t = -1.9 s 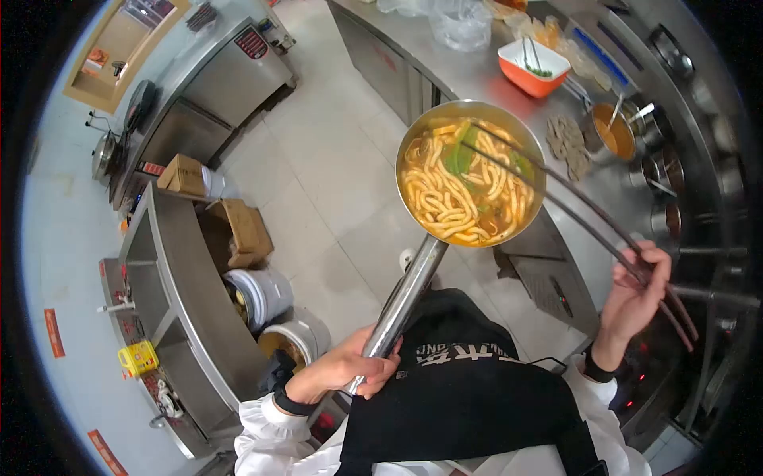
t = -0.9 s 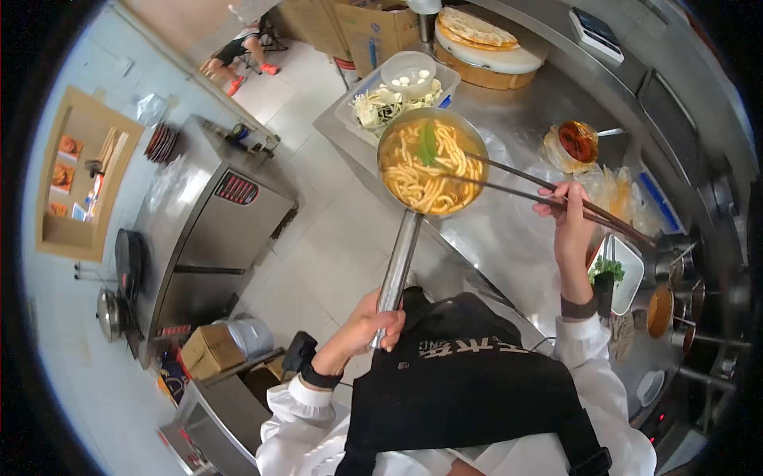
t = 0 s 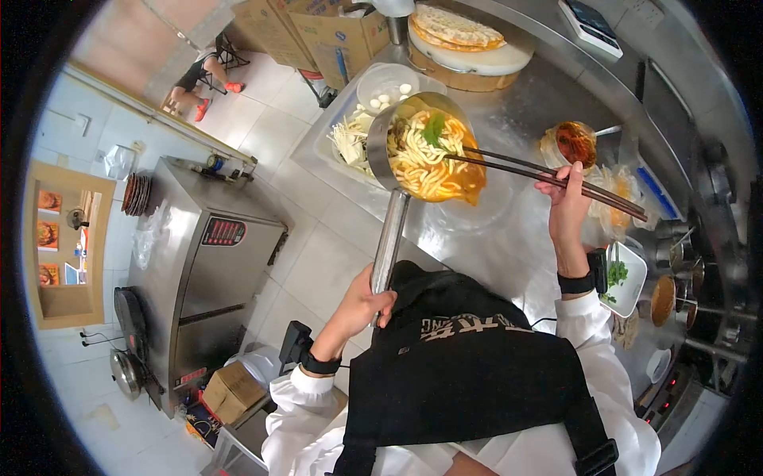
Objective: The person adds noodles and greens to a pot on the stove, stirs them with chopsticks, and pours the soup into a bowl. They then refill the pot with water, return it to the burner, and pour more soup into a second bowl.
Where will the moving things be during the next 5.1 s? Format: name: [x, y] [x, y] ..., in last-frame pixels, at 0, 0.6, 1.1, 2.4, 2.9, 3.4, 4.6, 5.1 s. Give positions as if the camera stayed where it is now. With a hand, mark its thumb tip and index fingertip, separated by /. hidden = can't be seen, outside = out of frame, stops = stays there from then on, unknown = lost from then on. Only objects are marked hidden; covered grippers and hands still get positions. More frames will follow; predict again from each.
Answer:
steel-handled saucepan: [420, 149] [426, 148] [452, 150] [456, 126] [443, 123] [440, 128] [446, 122] [469, 129]
long dark chopsticks: [551, 176] [556, 177] [568, 192] [573, 222] [563, 220] [591, 215] [578, 232] [623, 255]
left hand: [395, 297]/[394, 277] [402, 292]/[395, 276] [406, 288]/[393, 276] [393, 270]/[383, 255] [393, 269]/[384, 251] [389, 280]/[391, 254] [387, 266]/[382, 242] [384, 287]/[399, 267]
right hand: [581, 166]/[562, 175] [587, 167]/[569, 176] [597, 181]/[582, 191] [576, 203]/[563, 218] [559, 206]/[546, 216] [634, 219]/[612, 224] [574, 217]/[563, 231] [664, 296]/[652, 287]

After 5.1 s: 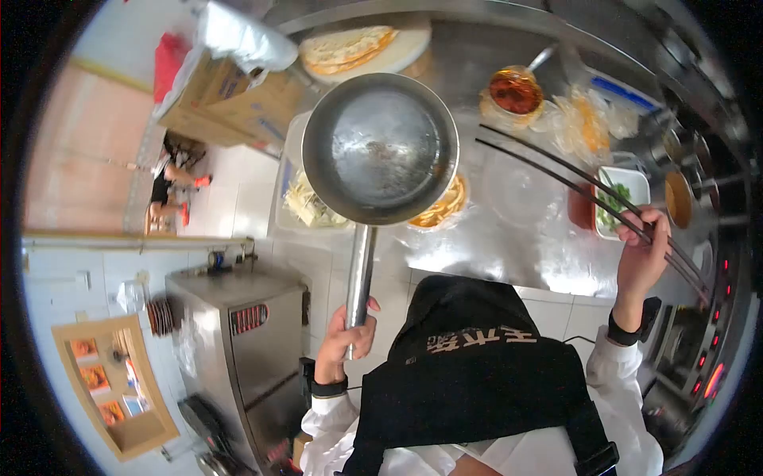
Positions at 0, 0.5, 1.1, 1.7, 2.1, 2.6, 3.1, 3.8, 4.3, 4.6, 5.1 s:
steel-handled saucepan: [380, 150] [630, 336] [635, 475] outside outside outside hidden hidden hidden hidden hidden
long dark chopsticks: [598, 196] [648, 423] outside outside outside outside outside hidden [673, 461] [679, 438] [685, 433]
left hand: [367, 333]/[376, 308] [503, 398]/[513, 390] outside outside outside outside [675, 439]/[674, 439] [694, 425]/[694, 424] stops
right hand: [665, 222]/[647, 217] [637, 462]/[643, 448] outside outside outside outside unknown

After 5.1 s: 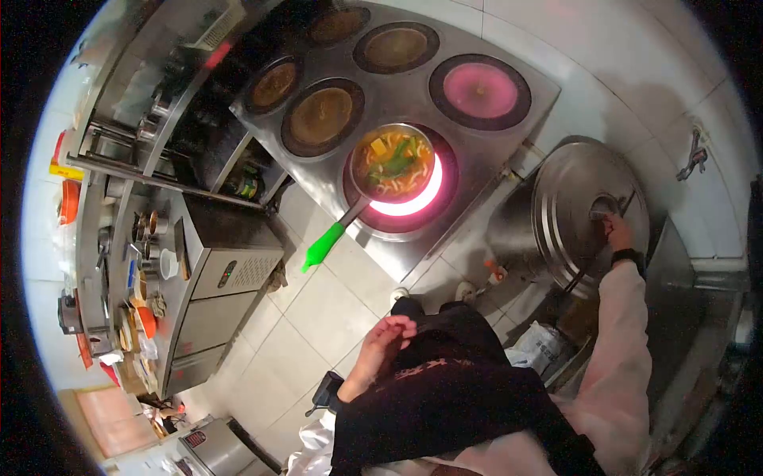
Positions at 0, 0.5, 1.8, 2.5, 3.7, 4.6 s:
long dark chopsticks: [602, 244] [667, 311] [568, 406] hidden [143, 356] [121, 359]
round steel stockpot lid: [593, 214] [650, 285] [643, 316] stops
long steel ladle: hidden hidden [613, 270] [582, 237] [144, 329] [123, 358]
left hand: [397, 326]/[407, 320] [395, 277]/[387, 261] [390, 304]/[394, 297] [377, 337]/[382, 328] [160, 467]/[158, 465] [149, 393]/[150, 390]
right hand: [607, 216]/[607, 222] [665, 298]/[660, 303] [586, 372]/[598, 358] [594, 276]/[592, 273] [153, 364]/[152, 346] [118, 358]/[119, 352]

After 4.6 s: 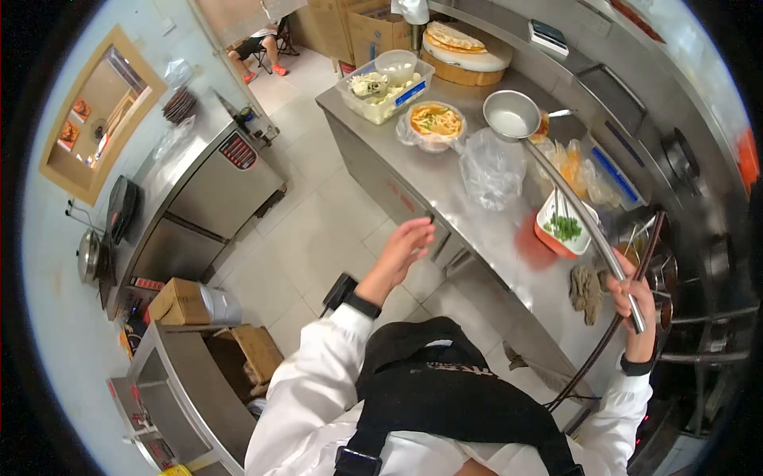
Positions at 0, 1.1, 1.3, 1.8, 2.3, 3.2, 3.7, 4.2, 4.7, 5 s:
long dark chopsticks: [624, 312] [577, 168] [572, 167] [612, 294] outside outside outside outside outside outside
long steel ladle: [551, 169] [489, 105] [488, 103] [547, 167] [591, 448] outside outside outside hidden hidden
left hand: [424, 229]/[428, 223] [428, 168]/[429, 167] [413, 178]/[418, 180] [435, 209]/[439, 210] [543, 389]/[540, 393] outside outside outside outside outside
right hand: [626, 282]/[614, 250] [562, 178]/[555, 153] [560, 171]/[556, 152] [608, 295]/[600, 270] outside outside outside outside outside outside

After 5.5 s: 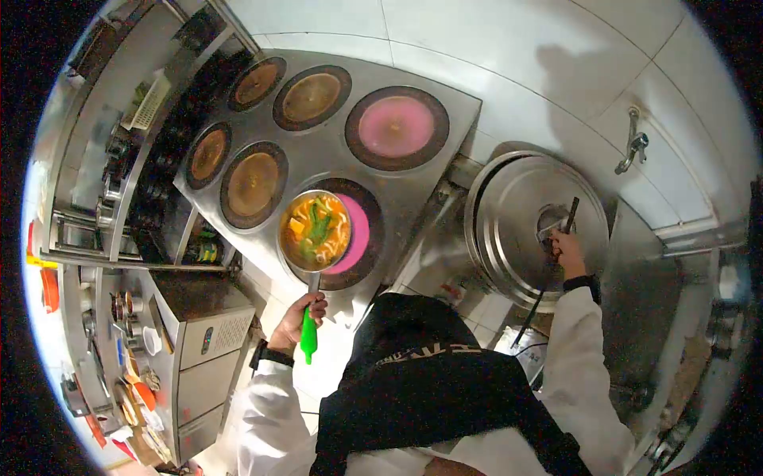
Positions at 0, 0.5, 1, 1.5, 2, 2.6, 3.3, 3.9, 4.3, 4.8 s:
long dark chopsticks: [552, 268] [420, 343] [247, 398] [152, 407] [143, 438] [132, 439] [126, 421] [126, 418] stops
green-handled saucepan: [316, 232] [325, 245] [233, 373] [188, 431] [176, 449] [161, 444] [144, 433] [143, 429] [144, 427] [142, 422]
round steel stockpot lid: [542, 228] [529, 247] hidden hidden hidden hidden hidden hidden hidden hidden
left hand: [315, 293]/[316, 299] [339, 331]/[344, 330] [249, 435]/[255, 446] [200, 463]/[202, 466] [179, 467]/[181, 469] [164, 463]/[165, 464] [148, 448]/[149, 449] [147, 444]/[148, 445] stops
right hand: [553, 231]/[554, 238] [552, 228]/[546, 234] [272, 273]/[271, 274] [132, 396]/[139, 398] [137, 435]/[142, 436] [125, 435]/[129, 435] [120, 416]/[125, 419] [120, 413]/[124, 415] stops

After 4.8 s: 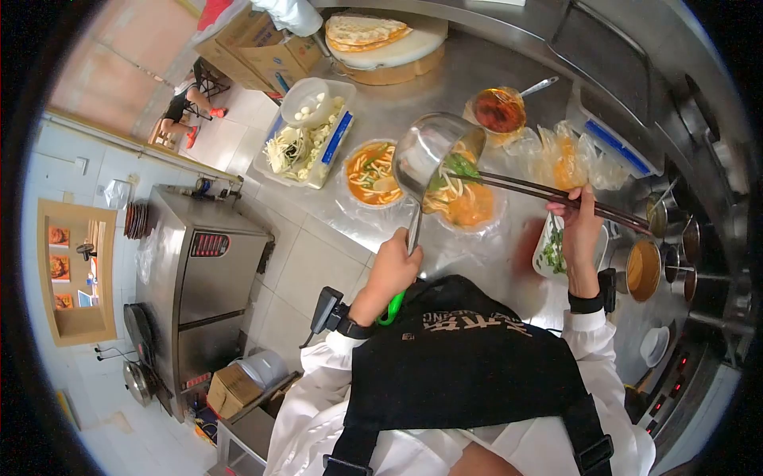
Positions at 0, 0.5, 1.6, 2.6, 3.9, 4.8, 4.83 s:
long dark chopsticks: [553, 196] [573, 222] [568, 233] [571, 244] [577, 235] [516, 256] [519, 261]
green-handled saucepan: [438, 157] [466, 171] [435, 153] [423, 148] [368, 155] [414, 176] [416, 176]
left hand: [422, 248]/[411, 249] [421, 251]/[412, 243] [418, 239]/[413, 241] [409, 236]/[405, 239] [361, 251]/[359, 256] [396, 266]/[392, 266] [397, 267]/[393, 267]
right hand: [591, 188]/[573, 195] [599, 210]/[583, 221] [578, 220]/[566, 229] [588, 237]/[574, 245] [592, 229]/[578, 235] [524, 252]/[515, 255] [525, 256]/[516, 258]

